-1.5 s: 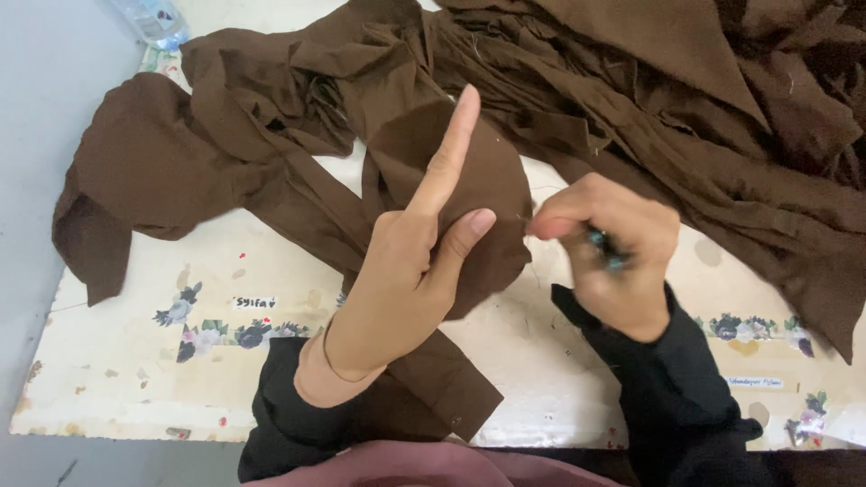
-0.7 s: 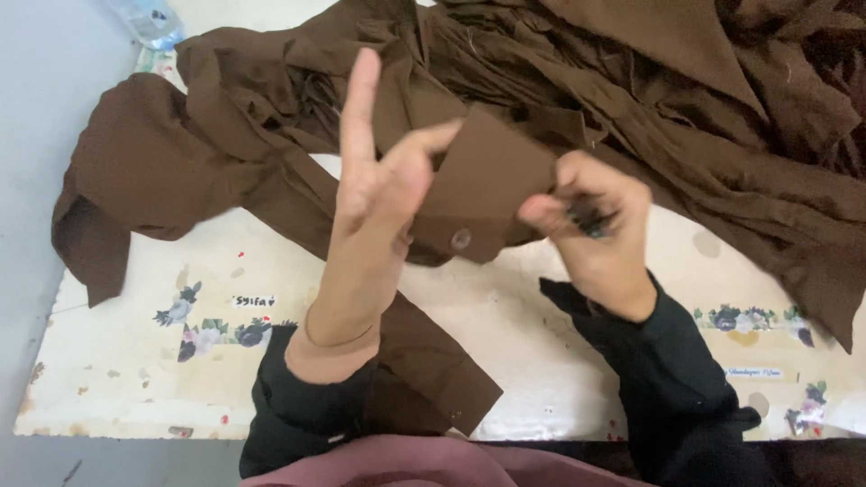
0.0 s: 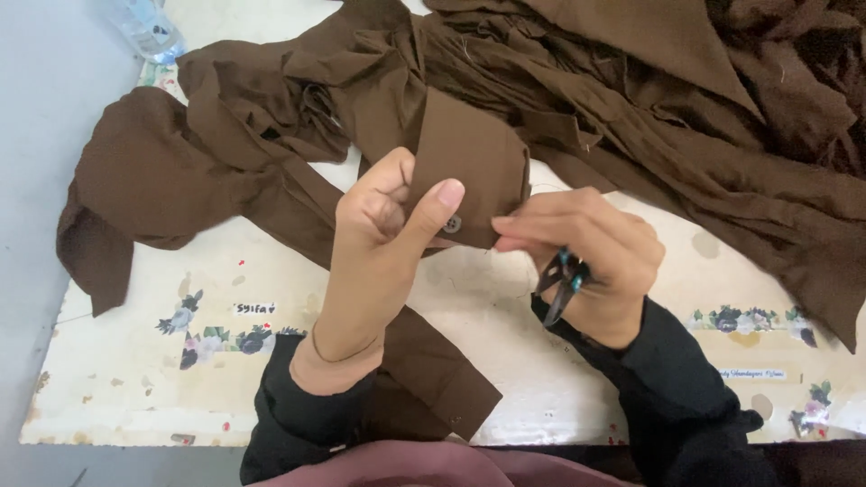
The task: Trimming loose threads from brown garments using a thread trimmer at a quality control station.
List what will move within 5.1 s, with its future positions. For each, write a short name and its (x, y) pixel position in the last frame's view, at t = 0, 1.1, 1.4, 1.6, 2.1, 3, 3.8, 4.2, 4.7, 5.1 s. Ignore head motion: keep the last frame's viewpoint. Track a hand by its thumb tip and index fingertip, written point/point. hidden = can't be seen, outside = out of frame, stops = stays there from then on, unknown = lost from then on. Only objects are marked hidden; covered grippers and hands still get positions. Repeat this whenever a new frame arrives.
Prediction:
brown garment with buttoned cuffs: (382, 119) (383, 120) (390, 118) (391, 121) (386, 122) (373, 105) (369, 92) (370, 99) (366, 102) (351, 108)
teal and black thread trimmer: (564, 281) (616, 211) (652, 224) (614, 225) (582, 204) (573, 178) (630, 220) (616, 217) (572, 154) (654, 187)
left hand: (456, 185)/(436, 210) (488, 209)/(457, 248) (462, 189)/(444, 237) (460, 187)/(458, 233) (458, 183)/(483, 206) (355, 139)/(414, 102) (509, 217)/(492, 137) (462, 196)/(452, 204) (465, 239)/(498, 229) (476, 209)/(491, 210)
right hand: (496, 229)/(500, 222) (554, 175)/(551, 192) (586, 188)/(593, 166) (555, 234)/(573, 148) (552, 213)/(562, 186) (507, 189)/(540, 97) (546, 234)/(543, 226) (561, 209)/(555, 218) (524, 144)/(545, 148) (580, 140)/(582, 115)

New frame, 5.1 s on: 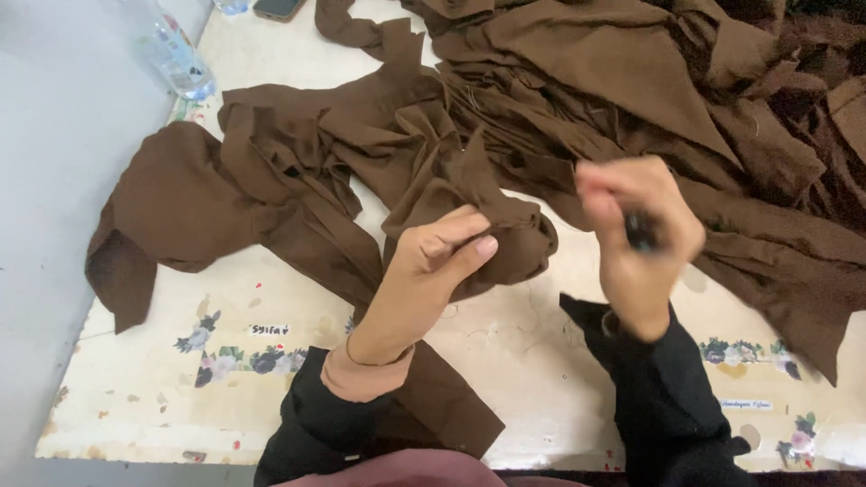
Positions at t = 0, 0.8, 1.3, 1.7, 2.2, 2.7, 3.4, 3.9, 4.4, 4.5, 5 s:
brown garment with buttoned cuffs: (382, 156) (406, 160) (398, 158) (394, 157) (393, 157) (395, 156) (405, 154) (371, 139) (385, 149) (385, 147) (366, 145)
teal and black thread trimmer: (640, 230) (676, 255) (554, 262) (559, 241) (562, 246) (597, 279) (602, 243) (524, 211) (609, 194) (622, 198) (566, 194)
left hand: (487, 244)/(500, 245) (509, 250)/(513, 253) (499, 269)/(496, 271) (496, 262)/(492, 270) (497, 256)/(489, 276) (504, 272)/(500, 284) (487, 267)/(486, 276) (422, 199)/(414, 182) (421, 264)/(449, 242) (403, 286)/(444, 216) (445, 187)/(433, 177)
right hand: (577, 189)/(579, 167) (588, 240)/(585, 258) (540, 273)/(553, 238) (562, 241)/(567, 231) (541, 251)/(553, 236) (543, 272)/(564, 222) (563, 245)/(572, 188) (501, 199)/(485, 220) (591, 164)/(584, 207) (614, 178)/(586, 209) (527, 184)/(521, 171)

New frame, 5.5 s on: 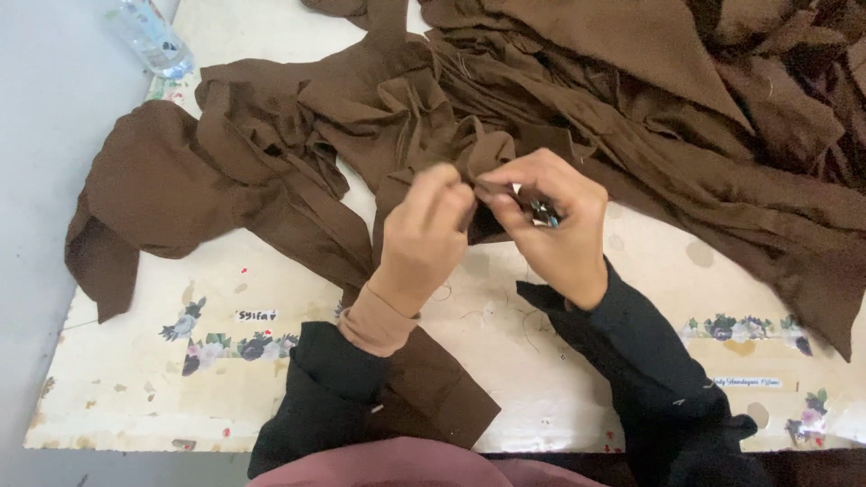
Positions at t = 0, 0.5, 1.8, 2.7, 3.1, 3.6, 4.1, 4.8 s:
brown garment with buttoned cuffs: (365, 133) (373, 136) (356, 175) (336, 219) (372, 195) (378, 216) (385, 211) (366, 213)
teal and black thread trimmer: (541, 211) (533, 182) (512, 203) (425, 291) (519, 265) (534, 266) (491, 299) (466, 285)
left hand: (462, 185)/(471, 191) (468, 174)/(468, 178) (462, 182)/(451, 192) (378, 291)/(368, 248) (467, 295)/(451, 284) (469, 321)/(462, 308) (447, 303)/(440, 306) (425, 302)/(424, 306)
right hand: (488, 185)/(483, 177) (483, 172)/(482, 164) (484, 183)/(481, 189) (401, 302)/(409, 277) (482, 249)/(483, 250) (502, 257)/(506, 259) (452, 311)/(443, 280) (456, 298)/(461, 273)

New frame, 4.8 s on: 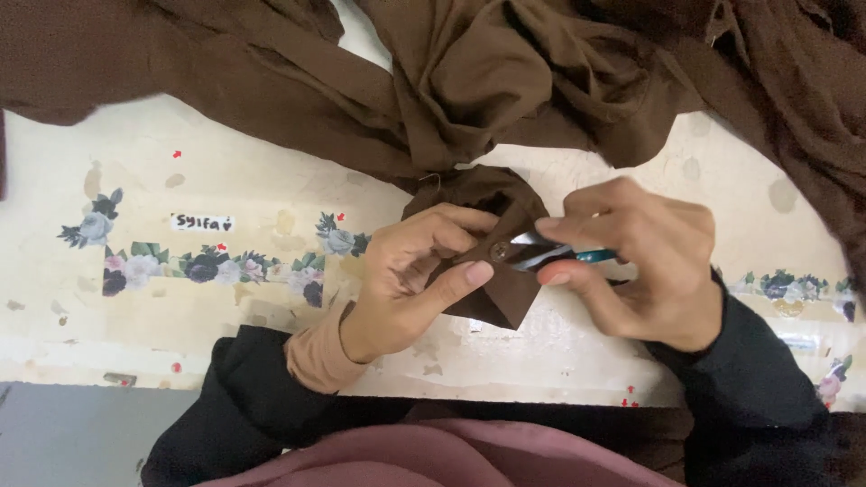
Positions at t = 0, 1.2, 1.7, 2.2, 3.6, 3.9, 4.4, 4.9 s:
brown garment with buttoned cuffs: (399, 101) (403, 92) (411, 79) (415, 79) stops
teal and black thread trimmer: (562, 252) (613, 215) (637, 238) (618, 223) (642, 264) (578, 307) (646, 224) (607, 295)
left hand: (487, 266)/(482, 270) (488, 270)/(479, 276) (475, 264)/(461, 270) (465, 267)/(447, 268) (495, 276)/(486, 282) (496, 282)/(490, 273) (486, 289)/(482, 285) (471, 274)/(454, 276)
right hand: (544, 270)/(552, 228) (569, 238)/(579, 192) (556, 217)/(565, 202) (593, 249)/(597, 184) (556, 232)/(561, 215) (548, 238)/(539, 221) (605, 180)/(591, 178) (538, 253)/(540, 235)

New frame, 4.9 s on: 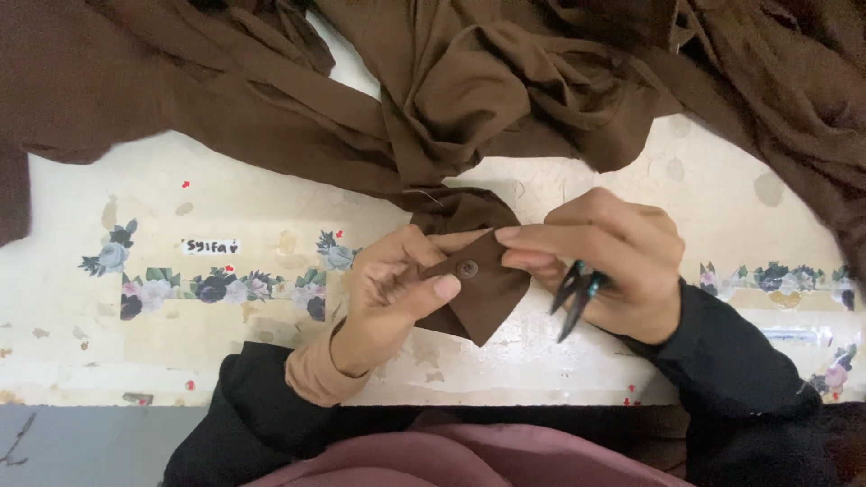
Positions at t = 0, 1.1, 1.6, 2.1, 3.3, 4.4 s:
teal and black thread trimmer: (578, 291) (586, 241) (625, 210) (646, 228) (594, 207) (554, 254)
left hand: (452, 278)/(438, 281) (436, 244)/(432, 253) (425, 225)/(443, 191) (391, 214)/(411, 229) (376, 214)/(422, 182) (429, 235)/(472, 225)
right hand: (513, 255)/(512, 238) (518, 275)/(530, 227) (568, 172)/(552, 167) (572, 195)/(555, 231) (536, 201)/(538, 216) (541, 229)/(505, 245)

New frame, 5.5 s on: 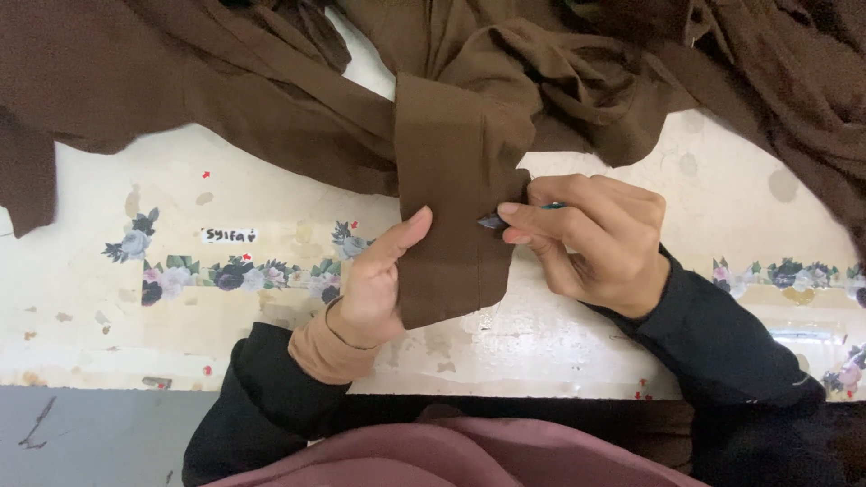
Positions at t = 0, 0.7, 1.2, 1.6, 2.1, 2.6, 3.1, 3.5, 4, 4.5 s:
brown garment with buttoned cuffs: (406, 100) (407, 102) (421, 108) (423, 109) (419, 108) (420, 109) (425, 107) (427, 113) stops
teal and black thread trimmer: (525, 215) (537, 258) (547, 245) (535, 240) (591, 260) (577, 261) (709, 336) (610, 312) (578, 260) (568, 267)
left hand: (424, 215)/(474, 208) (462, 235)/(449, 255) (471, 260)/(478, 258) (479, 263)/(490, 252) (494, 275)/(491, 217) (442, 230)/(461, 191) (445, 233)/(465, 195) (469, 256)/(485, 224) (437, 246)/(433, 194) (449, 251)/(445, 204)
right hand: (511, 217)/(511, 213) (508, 273)/(519, 232) (536, 248)/(542, 230) (530, 244)/(543, 231) (531, 243)/(533, 254) (530, 242)/(525, 254) (642, 307)/(608, 323) (554, 283)/(534, 288) (550, 269)/(575, 222) (551, 273)/(540, 255)

